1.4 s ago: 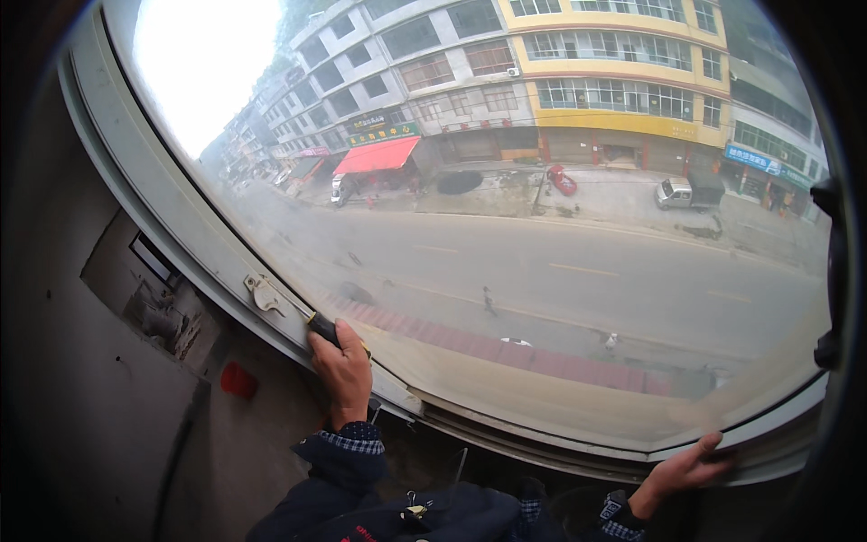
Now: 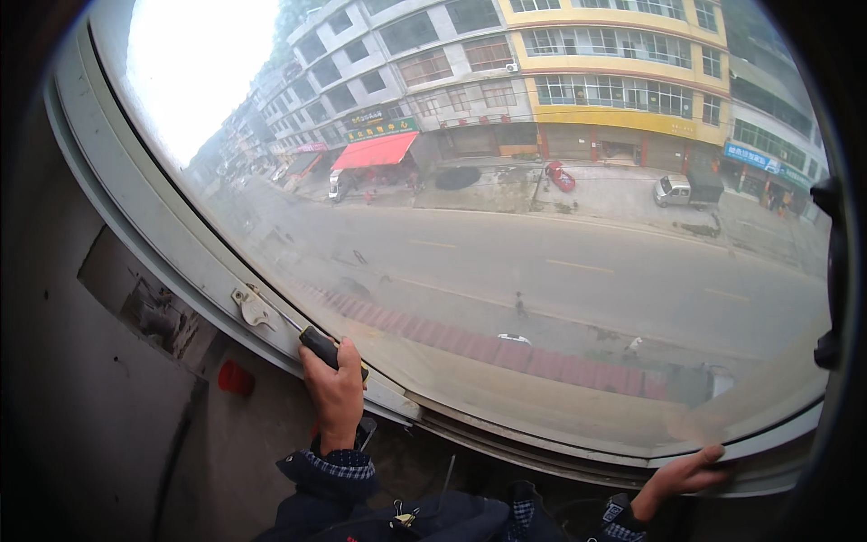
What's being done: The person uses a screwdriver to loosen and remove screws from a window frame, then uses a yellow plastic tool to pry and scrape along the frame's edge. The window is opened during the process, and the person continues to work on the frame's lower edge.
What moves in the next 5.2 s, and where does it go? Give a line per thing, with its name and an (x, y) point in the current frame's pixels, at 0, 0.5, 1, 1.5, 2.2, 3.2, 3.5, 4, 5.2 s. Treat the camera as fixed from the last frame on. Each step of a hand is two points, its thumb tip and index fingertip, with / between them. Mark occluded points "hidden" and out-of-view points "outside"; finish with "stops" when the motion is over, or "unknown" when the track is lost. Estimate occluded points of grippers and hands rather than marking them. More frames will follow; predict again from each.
black and yellow screwdriver: (312, 339) (310, 339) (310, 338) (311, 337) (313, 337) (313, 337) (313, 335) (315, 335) (369, 358)
left hand: (346, 341)/(335, 346) (343, 345)/(322, 339) (342, 344)/(325, 341) (345, 343)/(327, 340) (346, 343)/(328, 341) (343, 340)/(331, 336) (341, 339)/(333, 335) (340, 336)/(340, 335) (395, 363)/(385, 357)

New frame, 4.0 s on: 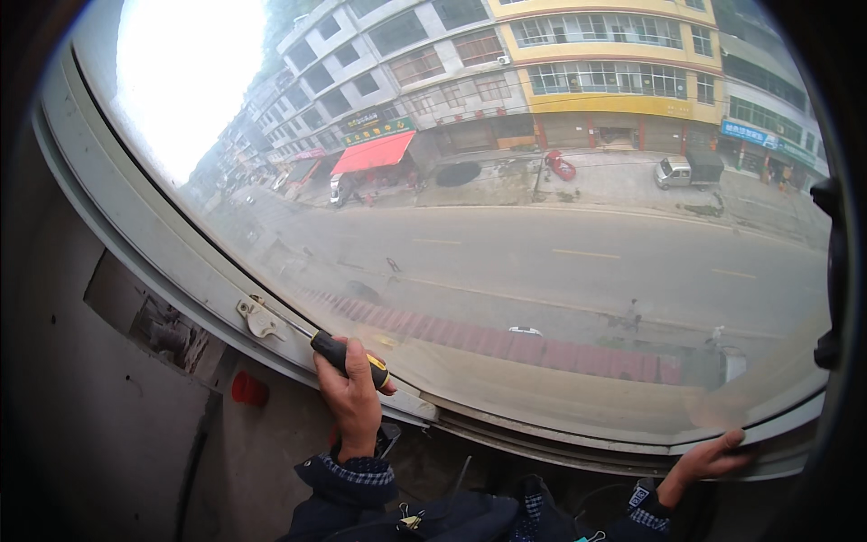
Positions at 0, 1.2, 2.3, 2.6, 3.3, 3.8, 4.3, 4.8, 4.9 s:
sliding glass window sash: (477, 225) (471, 227) (284, 218) (250, 232) (285, 309) (294, 308) stops
black and yellow screwdriver: (325, 343) (382, 362) (392, 433) (386, 437) (363, 429) (421, 432) (452, 444) (461, 485) (459, 489)
left hand: (350, 342)/(351, 341) (409, 366)/(399, 360) (413, 442)/(401, 430) (403, 446)/(392, 436) (383, 440)/(381, 425) (428, 448)/(424, 436) (456, 455)/(459, 452) (466, 495)/(466, 489) (463, 499)/(464, 492)
right hand: (739, 434)/(759, 438) (742, 434)/(753, 433) (447, 429)/(476, 386) (401, 431)/(419, 371) (363, 422)/(376, 360) (461, 436)/(471, 414) (440, 483)/(444, 474) (445, 515)/(446, 511) (443, 519)/(444, 514)

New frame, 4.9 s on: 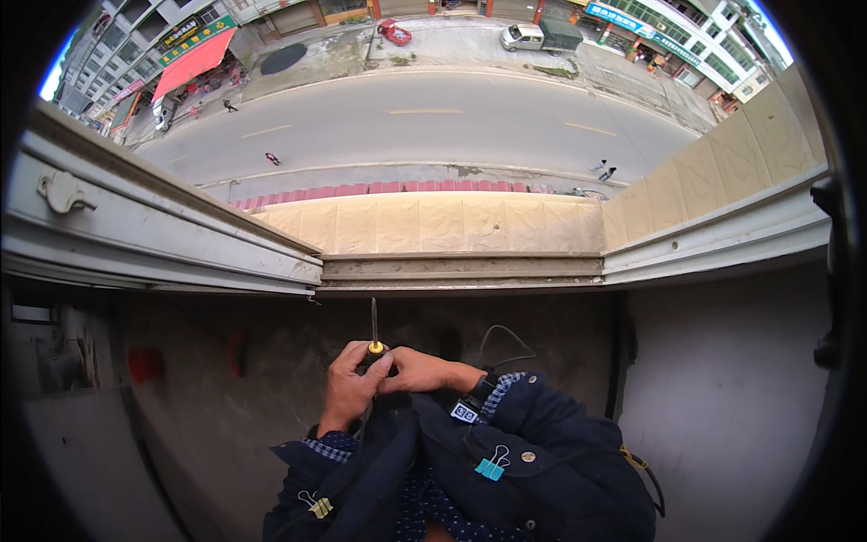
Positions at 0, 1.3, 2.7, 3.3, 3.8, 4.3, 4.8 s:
black and yellow screwdriver: (375, 348) (307, 378) (251, 454) (210, 460) (173, 442) (143, 430) (126, 409)
left hand: (385, 357)/(381, 349) (297, 400)/(302, 397) (254, 465)/(258, 457) (237, 471)/(243, 467) (196, 466)/(203, 465) (162, 450)/(168, 450) (147, 430)/(153, 431)
right hand: (375, 390)/(374, 385) (309, 394)/(333, 396) (255, 460)/(271, 455) (213, 464)/(224, 459) (173, 446)/(184, 439) (143, 434)/(151, 429) (126, 412)/(132, 410)

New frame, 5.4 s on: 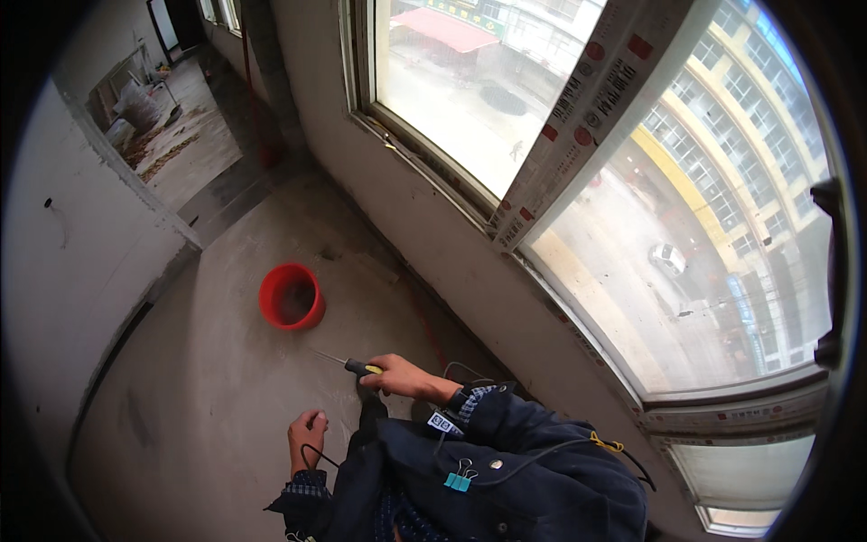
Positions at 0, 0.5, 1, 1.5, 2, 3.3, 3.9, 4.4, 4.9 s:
black and yellow screwdriver: (354, 366) (391, 255) (424, 212) (444, 210) (435, 197) (426, 208) (430, 212) (428, 217) (426, 228)
flat metal file with yellow and black handle: hidden (397, 138) (397, 138) (397, 138) (404, 140) (421, 168) (412, 184) (412, 180) (412, 190)
left hand: (322, 413)/(322, 411) (312, 302)/(313, 304) (348, 218)/(347, 221) (390, 161)/(399, 148) (391, 162)/(401, 157) (394, 198)/(398, 199) (402, 220)/(404, 232) (385, 147)/(392, 140) (380, 140)/(391, 141)
right hand: (363, 379)/(370, 380) (379, 272)/(387, 272) (405, 221)/(413, 230) (422, 210)/(426, 218) (414, 195)/(416, 203) (415, 187)/(421, 197) (415, 201)/(413, 210) (414, 204)/(411, 214) (413, 213)/(409, 223)

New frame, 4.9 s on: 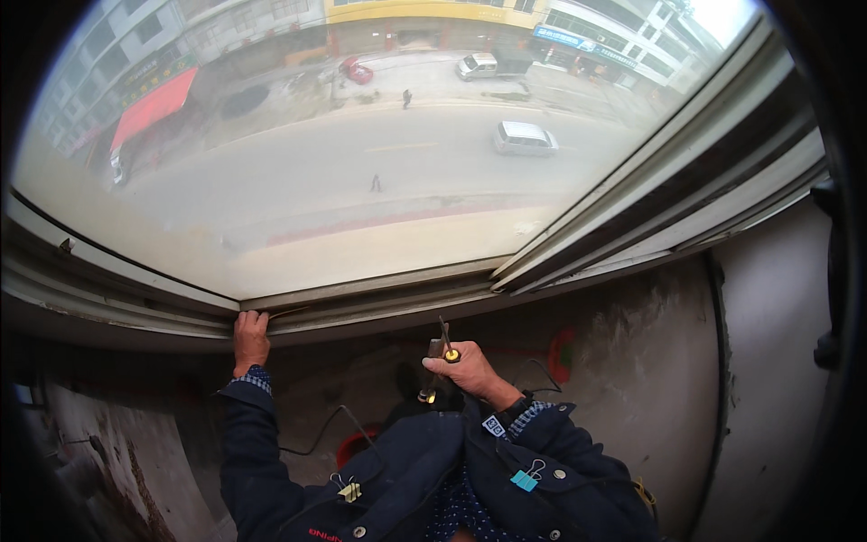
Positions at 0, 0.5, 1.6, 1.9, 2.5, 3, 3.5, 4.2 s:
black and yellow screwdriver: (451, 354) (436, 344) (603, 347) (640, 341) (691, 295) (709, 263) (699, 235) (703, 194)
small yellow-handled brush: (268, 316) (309, 327) (620, 330) (653, 321) (703, 282) (715, 237) (720, 215) (716, 182)
flat metal file with yellow and black handle: (432, 373) (453, 384) (619, 344) (662, 329) (709, 290) (718, 242) (724, 219) (720, 184)
thin wooden stick: (287, 312) hidden hidden hidden (694, 287) (706, 248) (713, 220) (706, 180)
left hand: (260, 327)/(266, 314) (278, 348)/(282, 337) (578, 345)/(582, 352) (625, 336)/(620, 343) (682, 298)/(678, 299) (701, 253)/(697, 255) (711, 230)/(706, 231) (706, 195)/(703, 197)
right hand: (425, 361)/(435, 369) (414, 352)/(426, 361) (593, 333)/(587, 342) (633, 326)/(627, 331) (688, 287)/(684, 295) (710, 253)/(703, 255) (700, 235)/(697, 230) (710, 202)/(701, 195)

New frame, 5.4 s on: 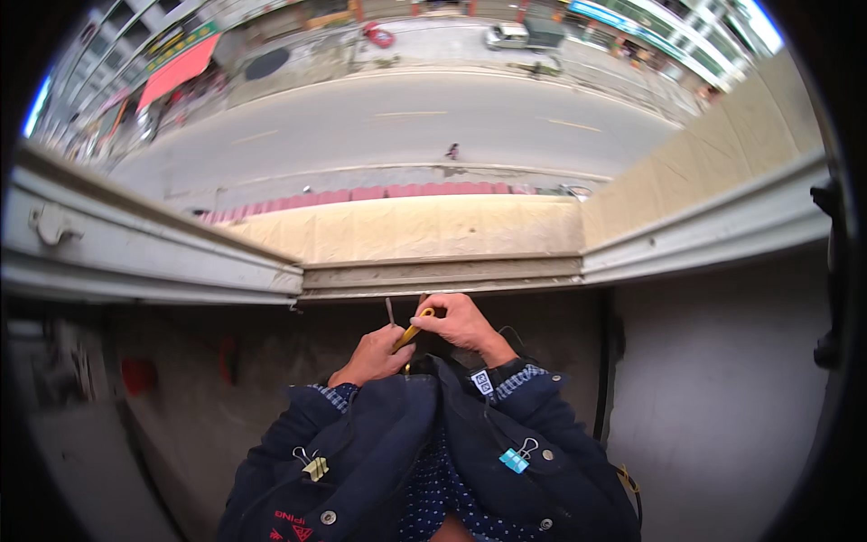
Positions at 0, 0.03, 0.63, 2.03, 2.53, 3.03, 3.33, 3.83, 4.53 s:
black and yellow screwdriver: (392, 318) (390, 319) (360, 328) (326, 343) (322, 368) (329, 366) stops
small yellow-handled brush: (412, 331) (411, 330) (381, 333) (348, 257) (321, 266) (324, 262) (328, 261) (315, 265) hidden
flat metal file with yellow and black handle: (413, 341) (411, 343) (389, 355) (356, 346) (350, 362) (357, 363) stops
thin wooden stick: hidden hidden hidden (350, 329) (340, 350) (348, 348) stops
left hand: (411, 350)/(399, 343) (411, 350)/(398, 344) (391, 350)/(378, 349) (355, 362)/(351, 359) (353, 377)/(351, 376) (359, 377)/(356, 376) stops
right hand: (413, 320)/(418, 320) (413, 321)/(417, 321) (378, 317)/(383, 317) (362, 241)/(364, 244) (318, 263)/(321, 265) (325, 263)/(330, 263) (321, 260)/(325, 261) (316, 267)/(319, 272) (330, 265)/(335, 266)

